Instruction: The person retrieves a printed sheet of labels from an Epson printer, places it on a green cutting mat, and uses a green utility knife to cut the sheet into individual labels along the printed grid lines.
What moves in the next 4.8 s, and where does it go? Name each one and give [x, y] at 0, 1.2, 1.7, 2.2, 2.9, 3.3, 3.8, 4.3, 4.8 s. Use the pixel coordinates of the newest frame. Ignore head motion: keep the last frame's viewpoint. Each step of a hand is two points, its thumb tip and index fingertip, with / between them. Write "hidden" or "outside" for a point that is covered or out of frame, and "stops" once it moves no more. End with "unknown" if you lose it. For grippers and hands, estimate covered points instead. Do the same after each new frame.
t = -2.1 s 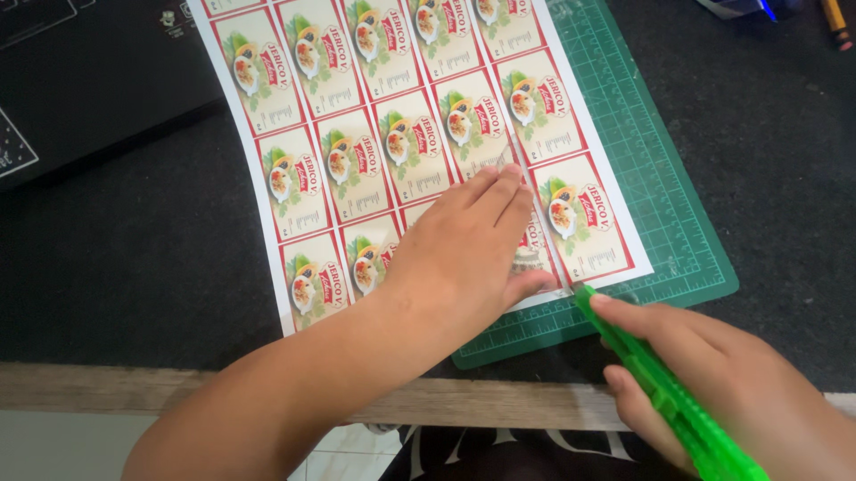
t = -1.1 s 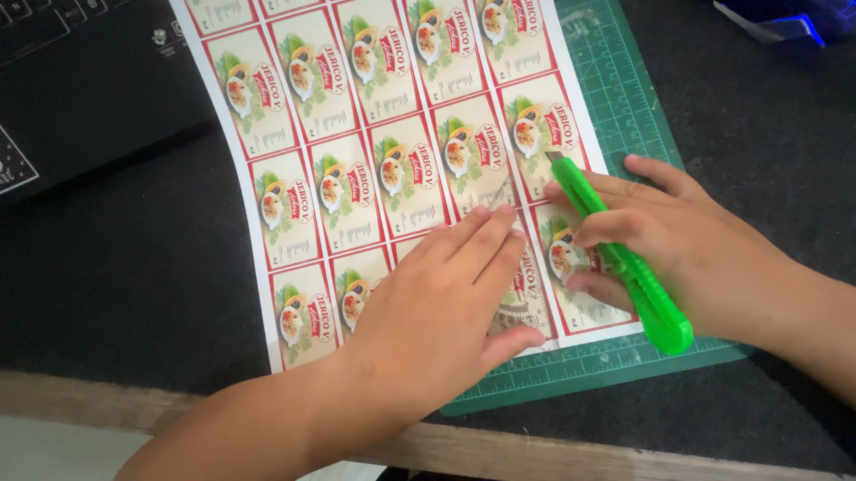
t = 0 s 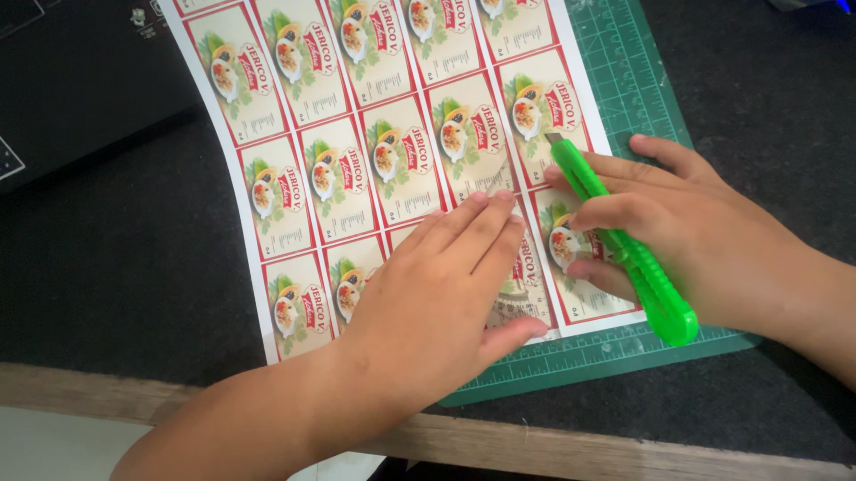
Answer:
green utility knife: [625, 240] [642, 270] [642, 270] [622, 291] [663, 433] [673, 460] [610, 247] [652, 228] [646, 226]
printed sheet of labels: [396, 140] [400, 142] [400, 142] [400, 142] [400, 142] [400, 142] [399, 142] [443, 123] [437, 127]
clear plastic set square ruler: [510, 281] [510, 281] [512, 279] [513, 280] [512, 284] [511, 287] [508, 280] [480, 286] [480, 282]
left hand: [535, 329]/[515, 224] [528, 329]/[510, 222] [529, 327]/[509, 221] [526, 327]/[509, 223] [529, 329]/[510, 228] [530, 328]/[508, 227] [524, 334]/[505, 240] [498, 341]/[484, 237] [503, 339]/[482, 220]
right hand: [581, 278]/[588, 220] [580, 265]/[578, 197] [580, 265]/[578, 196] [576, 284]/[570, 216] [611, 407]/[604, 330] [620, 443]/[611, 356] [560, 298]/[560, 243] [612, 276]/[614, 210] [608, 280]/[610, 212]

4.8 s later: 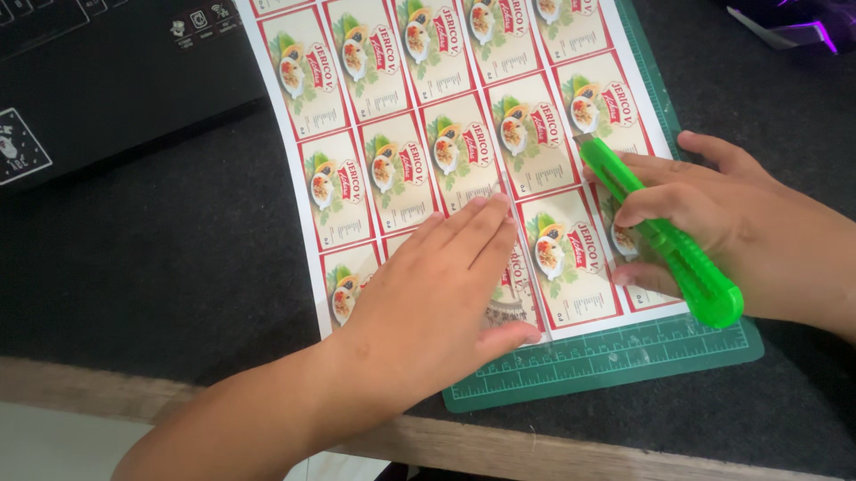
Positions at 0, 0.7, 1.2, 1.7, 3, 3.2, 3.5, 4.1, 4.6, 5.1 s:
green utility knife: [661, 231] [659, 231] [657, 233] [656, 232] [616, 280] [608, 281] [595, 292] [629, 378] [641, 434] [724, 384]
right hand: [624, 283]/[627, 218] [622, 285]/[625, 222] [621, 284]/[624, 219] [620, 282]/[624, 215] [573, 286]/[563, 213] [564, 286]/[555, 213] [557, 297]/[551, 222] [593, 382]/[574, 298] [609, 445]/[589, 355] [644, 357]/[633, 289]

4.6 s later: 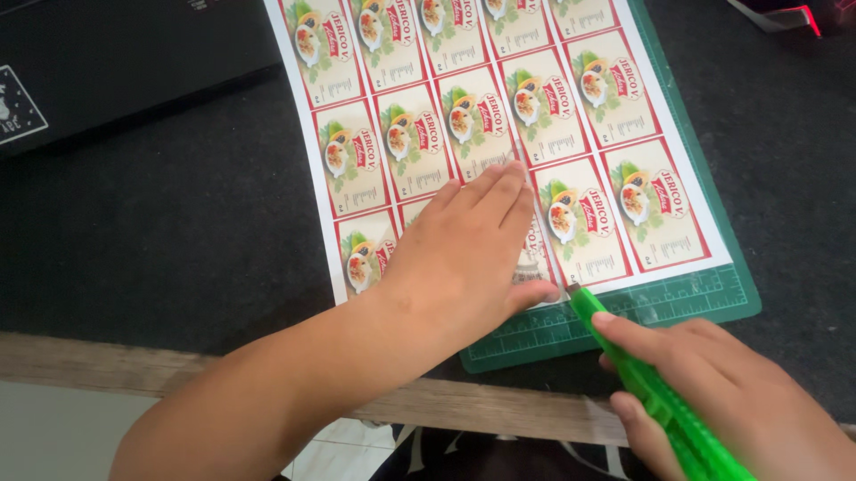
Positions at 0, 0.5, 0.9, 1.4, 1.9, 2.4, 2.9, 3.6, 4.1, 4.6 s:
green utility knife: [655, 394] [742, 340] [668, 223] [669, 217] [673, 221] [673, 218] [695, 224] [652, 236] [639, 226] [648, 271]
right hand: [623, 406]/[604, 320] [660, 319]/[654, 251] [623, 259]/[636, 201] [624, 257]/[636, 198] [625, 254]/[638, 200] [621, 254]/[632, 198] [654, 224]/[629, 178] [607, 242]/[597, 175] [589, 232]/[574, 169] [598, 276]/[584, 208]

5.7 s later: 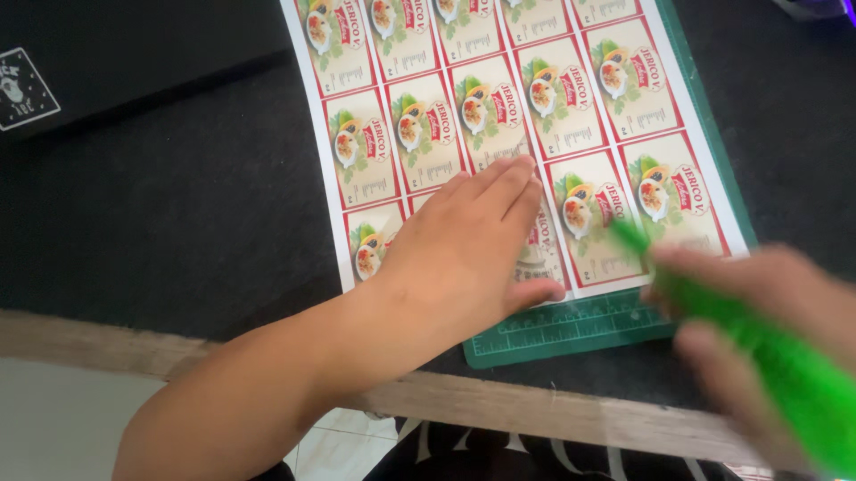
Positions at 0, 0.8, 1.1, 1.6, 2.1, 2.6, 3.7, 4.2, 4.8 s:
green utility knife: [749, 341] [670, 208] [628, 209] [680, 229] [675, 230] [674, 231] [672, 231] [671, 232] [645, 221]
printed sheet of labels: [487, 100] [508, 86] [509, 87] [534, 89] stops
clear plastic set square ruler: [534, 240] [501, 239] stops
left hand: [550, 296]/[530, 185] [527, 293]/[508, 183] [523, 292]/[508, 180] [525, 292]/[505, 181] [533, 292]/[509, 179] [532, 290]/[508, 179] [533, 292]/[506, 179] [533, 290]/[505, 176] [528, 288]/[500, 181]
right hand: [660, 316]/[641, 267] [621, 253]/[625, 198] [601, 260]/[604, 189] [638, 279]/[647, 210] [633, 275]/[645, 204] [630, 279]/[642, 205] [632, 277]/[643, 206] [634, 277]/[645, 207] [599, 224]/[583, 166]

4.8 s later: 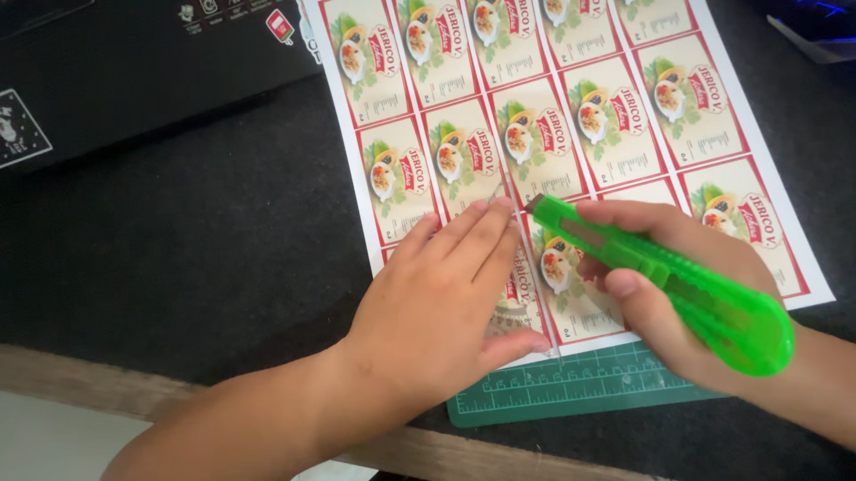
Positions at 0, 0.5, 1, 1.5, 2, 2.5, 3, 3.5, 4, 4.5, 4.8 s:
green utility knife: [662, 278] [647, 287] [615, 309] [647, 380] [675, 454] [666, 463] [698, 325] [700, 319] [702, 316] [707, 310] [731, 307]
right hand: [612, 279]/[594, 214] [594, 291]/[581, 221] [575, 313]/[564, 236] [607, 378]/[588, 298] [629, 448]/[613, 362] [636, 475]/[616, 387] [650, 338]/[660, 284] [646, 341]/[661, 269] [652, 367]/[661, 251] [657, 375]/[673, 246] [686, 349]/[684, 234]

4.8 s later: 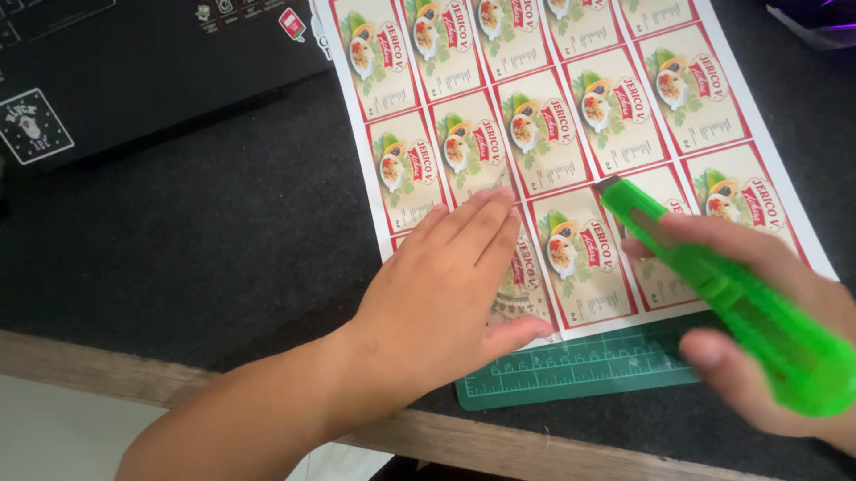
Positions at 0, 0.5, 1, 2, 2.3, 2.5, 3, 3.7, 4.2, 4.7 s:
green utility knife: [729, 291] [648, 271] [630, 269] [620, 305] [653, 377] [669, 414] [694, 423] [669, 261] [672, 256] [671, 249]
clear plastic set square ruler: [516, 278] [516, 277] [515, 276] [519, 273] [520, 273] [522, 272] [524, 272] [451, 301] [458, 298] [457, 292]
left hand: [539, 335]/[508, 216] [539, 334]/[506, 215] [541, 334]/[504, 213] [539, 325]/[510, 210] [544, 329]/[511, 212] [547, 328]/[513, 214] [550, 330]/[513, 210] [486, 355]/[454, 239] [487, 352]/[455, 233] [488, 346]/[455, 228]
right hand: [685, 334]/[681, 222] [616, 285]/[590, 214] [604, 282]/[580, 213] [590, 321]/[577, 241] [620, 386]/[604, 299] [636, 423]/[617, 345] [673, 425]/[653, 354] [637, 285]/[641, 253] [633, 278]/[646, 243] [638, 274]/[650, 242]

